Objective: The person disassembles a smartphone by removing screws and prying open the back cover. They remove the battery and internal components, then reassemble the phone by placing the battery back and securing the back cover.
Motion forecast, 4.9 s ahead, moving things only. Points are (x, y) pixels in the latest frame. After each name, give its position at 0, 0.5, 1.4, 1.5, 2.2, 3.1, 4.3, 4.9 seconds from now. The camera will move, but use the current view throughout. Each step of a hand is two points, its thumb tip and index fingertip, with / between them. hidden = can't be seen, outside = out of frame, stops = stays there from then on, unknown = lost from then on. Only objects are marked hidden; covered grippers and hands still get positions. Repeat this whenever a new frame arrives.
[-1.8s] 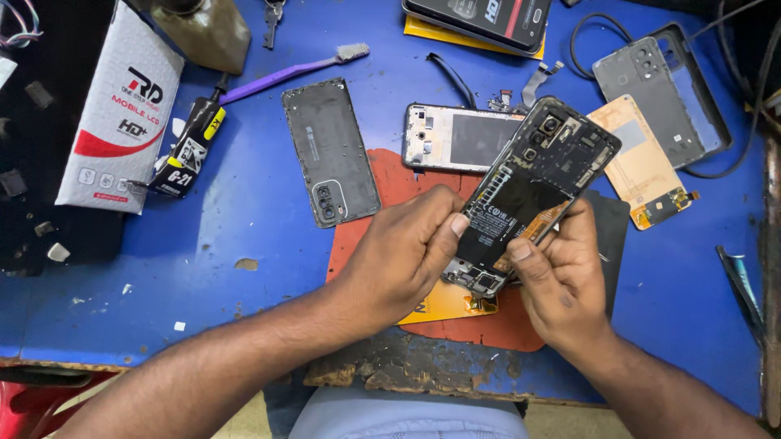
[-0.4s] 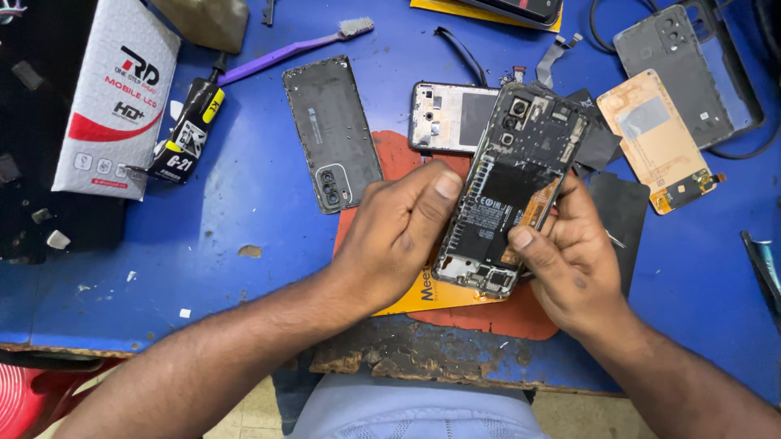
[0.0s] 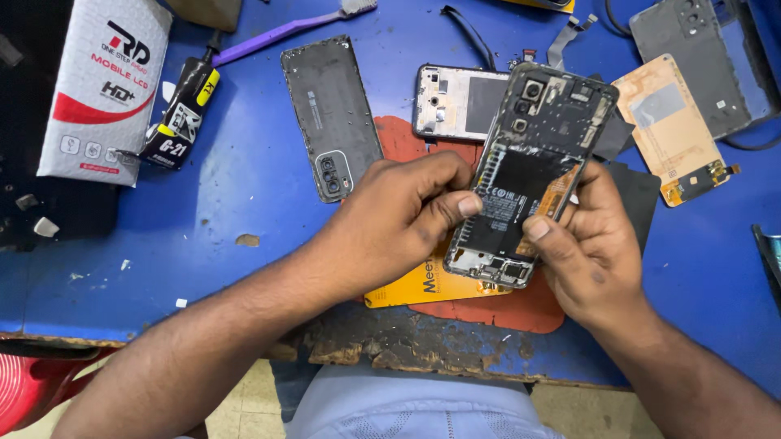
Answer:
opened smartphone with exposed battery: (530, 177) (640, 137) (654, 137) (618, 138) (460, 262) (479, 275) stops
yellow Meetoo display panel: (430, 280) (430, 280) (454, 259) (380, 201) (232, 182) (245, 196) stops
small black and silver speaker module: hidden hidden hidden hidden hidden (561, 254) (564, 271) (539, 272)
left hand: (482, 198)/(449, 205) (429, 196)/(452, 174) (424, 251)/(450, 208) (362, 184)/(391, 142) (206, 133)/(229, 127) (438, 245)/(429, 232) (430, 237)/(433, 229) (515, 263)/(529, 242)
right hand: (536, 220)/(544, 167) (639, 183)/(650, 140) (681, 160)/(677, 128) (638, 172)/(637, 140) (491, 251)/(477, 222) (550, 236)/(532, 214) (562, 243)/(541, 227) (534, 231)/(524, 220)

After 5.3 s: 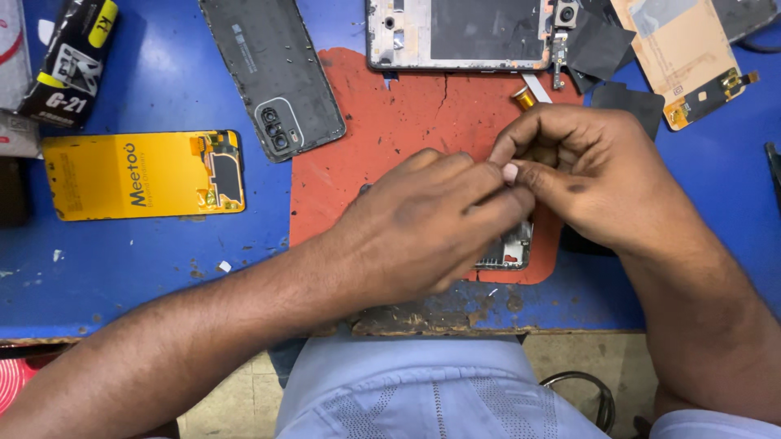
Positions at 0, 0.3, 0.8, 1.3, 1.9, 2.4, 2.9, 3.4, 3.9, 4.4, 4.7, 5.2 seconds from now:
opened smartphone with exposed battery: (500, 252) (500, 252) (500, 252) (500, 252) (500, 252) (434, 230) (411, 237) (421, 214) (458, 207) stops
small black and silver speaker module: (488, 185) (468, 155) (470, 157) (463, 161) (478, 130) (468, 122) stops
gold precision screwdriver: (526, 100) (526, 100) (526, 100) (526, 100) (526, 100) (526, 100) (526, 100) (526, 100) (526, 100) (566, 106) (603, 115) (494, 182)
left hand: (486, 234)/(521, 199) (462, 167)/(470, 128) (430, 143)/(452, 96) (438, 141)/(454, 96) (302, 69)/(306, 46) (314, 105)/(328, 86) (261, 82)/(282, 66) (276, 101)/(300, 78) (342, 122)/(342, 112) (377, 185)/(355, 164) (367, 259)/(370, 151) (379, 258)/(378, 181)
right hand: (514, 166)/(498, 159) (515, 174)/(487, 149) (506, 170)/(493, 142) (501, 171)/(491, 146) (515, 134)/(515, 101) (506, 201)/(486, 178) (445, 287)/(419, 191) (447, 265)/(427, 158) (625, 99)/(626, 82) (561, 119)/(578, 66) (603, 131)/(608, 95) (537, 170)/(567, 126)

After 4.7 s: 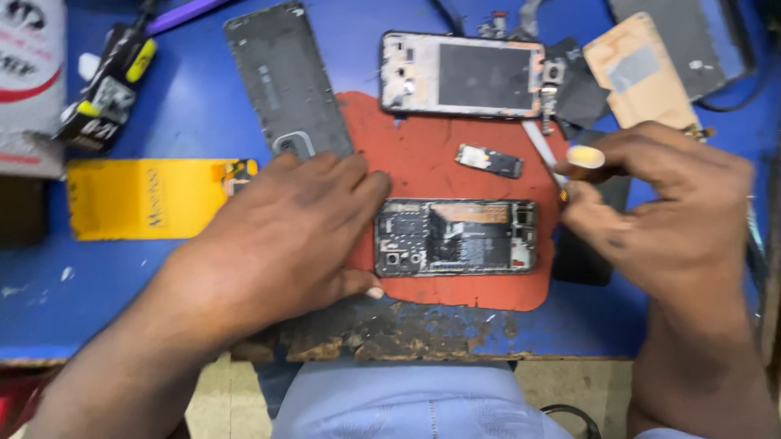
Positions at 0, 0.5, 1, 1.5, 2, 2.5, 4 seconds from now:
gold precision screwdriver: (578, 168) (492, 217) (471, 219) (443, 211) (441, 196) (445, 194) (450, 193)
left hand: (370, 286)/(379, 188) (381, 286)/(384, 215) (379, 285)/(381, 211) (384, 150)/(382, 126) (379, 175)/(387, 167) (391, 197)/(390, 189) (388, 169)/(375, 151)
right hand: (581, 180)/(583, 151) (525, 211)/(550, 175) (484, 213)/(499, 188) (470, 185)/(456, 178) (475, 188)/(465, 170) (474, 186)/(451, 174) (470, 183)/(452, 164)

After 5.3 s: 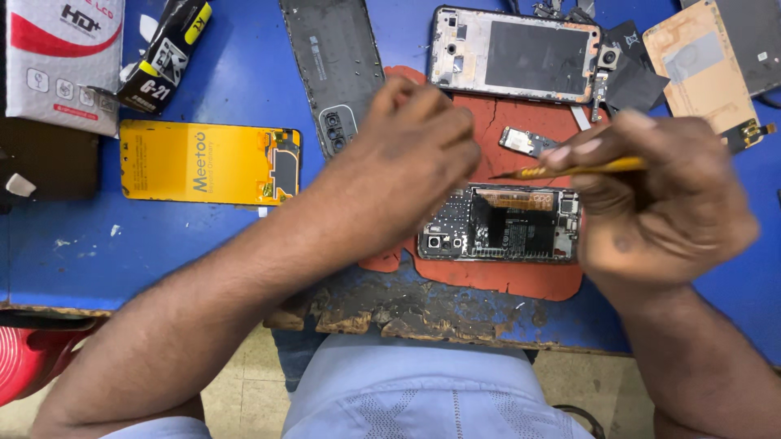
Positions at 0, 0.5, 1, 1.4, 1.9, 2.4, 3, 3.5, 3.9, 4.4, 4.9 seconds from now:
opened smartphone with exposed battery: (498, 224) (498, 224) (498, 224) (498, 224) (498, 224) (464, 219) (462, 229) (456, 227) (485, 229) (470, 205) (470, 205)
gold precision screwdriver: (571, 169) (547, 163) (508, 200) (486, 215) (483, 218) (479, 222) (482, 219) (484, 217) (486, 215) (478, 232) (470, 251)
left hand: (456, 176)/(462, 157) (356, 63)/(353, 53) (384, 67)/(383, 70) (395, 85)/(398, 87) (414, 115)/(415, 105) (445, 186)/(450, 162) (446, 207)/(460, 175) (446, 206)/(459, 174) (453, 228)/(474, 196) (348, 75)/(349, 69) (348, 82)/(338, 71)
right hand: (575, 161)/(614, 127) (545, 157)/(577, 121) (511, 190)/(520, 164) (505, 198)/(500, 183) (488, 252)/(476, 247) (514, 227)/(488, 219) (509, 232)/(487, 211) (511, 220)/(475, 212) (535, 197)/(525, 178) (501, 217)/(488, 199) (476, 274)/(468, 275)

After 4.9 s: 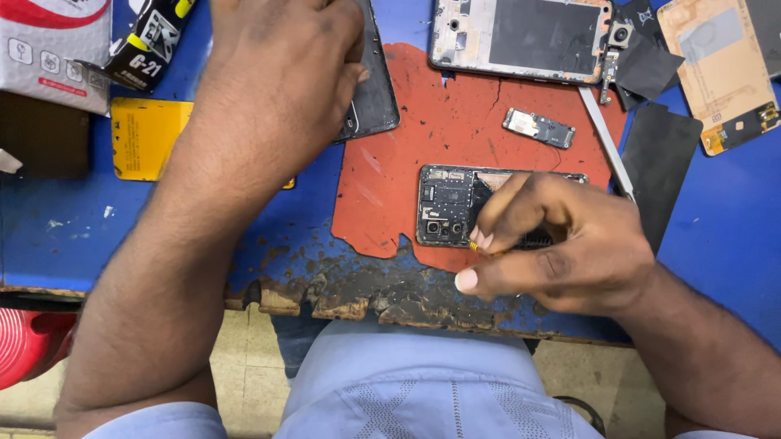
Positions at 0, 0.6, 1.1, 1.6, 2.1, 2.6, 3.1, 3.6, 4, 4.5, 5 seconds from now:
gold precision screwdriver: (475, 245) (477, 242) hidden hidden hidden hidden hidden hidden hidden (541, 192) (441, 223)
left hand: (353, 73)/(343, 62) (376, 66)/(382, 61) (425, 125)/(436, 110) (421, 128)/(430, 110) (424, 137)/(431, 117) (429, 142)/(438, 121) (428, 154)/(445, 136) (429, 159)/(442, 141) (433, 167)/(443, 151) (437, 163)/(450, 148) (362, 55)/(337, 32)
right hand: (481, 270)/(472, 270) (503, 270)/(478, 261) (499, 259)/(475, 262) (496, 261)/(469, 266) (496, 268)/(469, 266) (501, 265)/(469, 267) (496, 263)/(463, 267) (490, 263)/(459, 262) (507, 242)/(473, 234) (548, 185)/(562, 161) (474, 217)/(455, 202)

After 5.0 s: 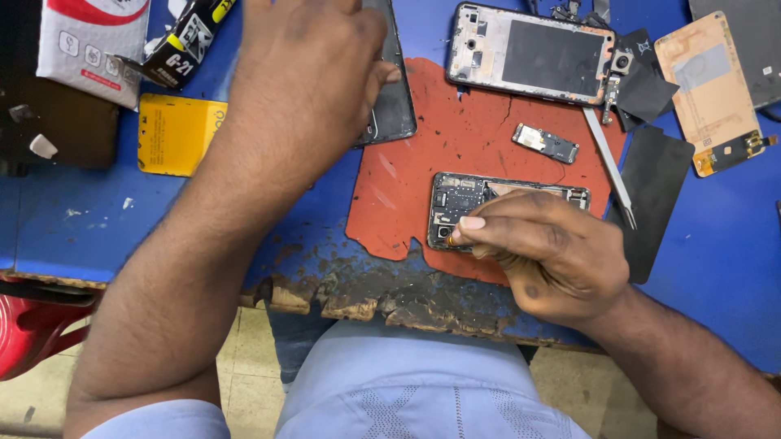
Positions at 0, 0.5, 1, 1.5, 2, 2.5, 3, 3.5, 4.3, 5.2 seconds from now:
opened smartphone with exposed battery: (482, 201) (482, 201) (482, 201) (487, 199) (489, 197) (471, 211) (468, 218) (449, 207) (448, 228) (439, 218)
gold precision screwdriver: (456, 239) (462, 271) (439, 245) (447, 240) (455, 236) (463, 231) (457, 218) (439, 219) hidden hidden
left hand: (387, 75)/(365, 52) (385, 63)/(375, 46) (422, 88)/(417, 74) (430, 159)/(445, 150) (436, 163)/(450, 151) (432, 156)/(446, 153) (444, 163)/(446, 156) (438, 161)/(450, 153) (432, 158)/(445, 150) (95, 219)/(73, 188)
right hand: (487, 235)/(474, 220) (441, 277)/(418, 292) (458, 257)/(434, 258) (480, 257)/(439, 256) (463, 249)/(437, 246) (501, 222)/(501, 208) (493, 209)/(482, 197) (445, 236)/(435, 229) (472, 216)/(439, 219) (451, 200)/(432, 198)

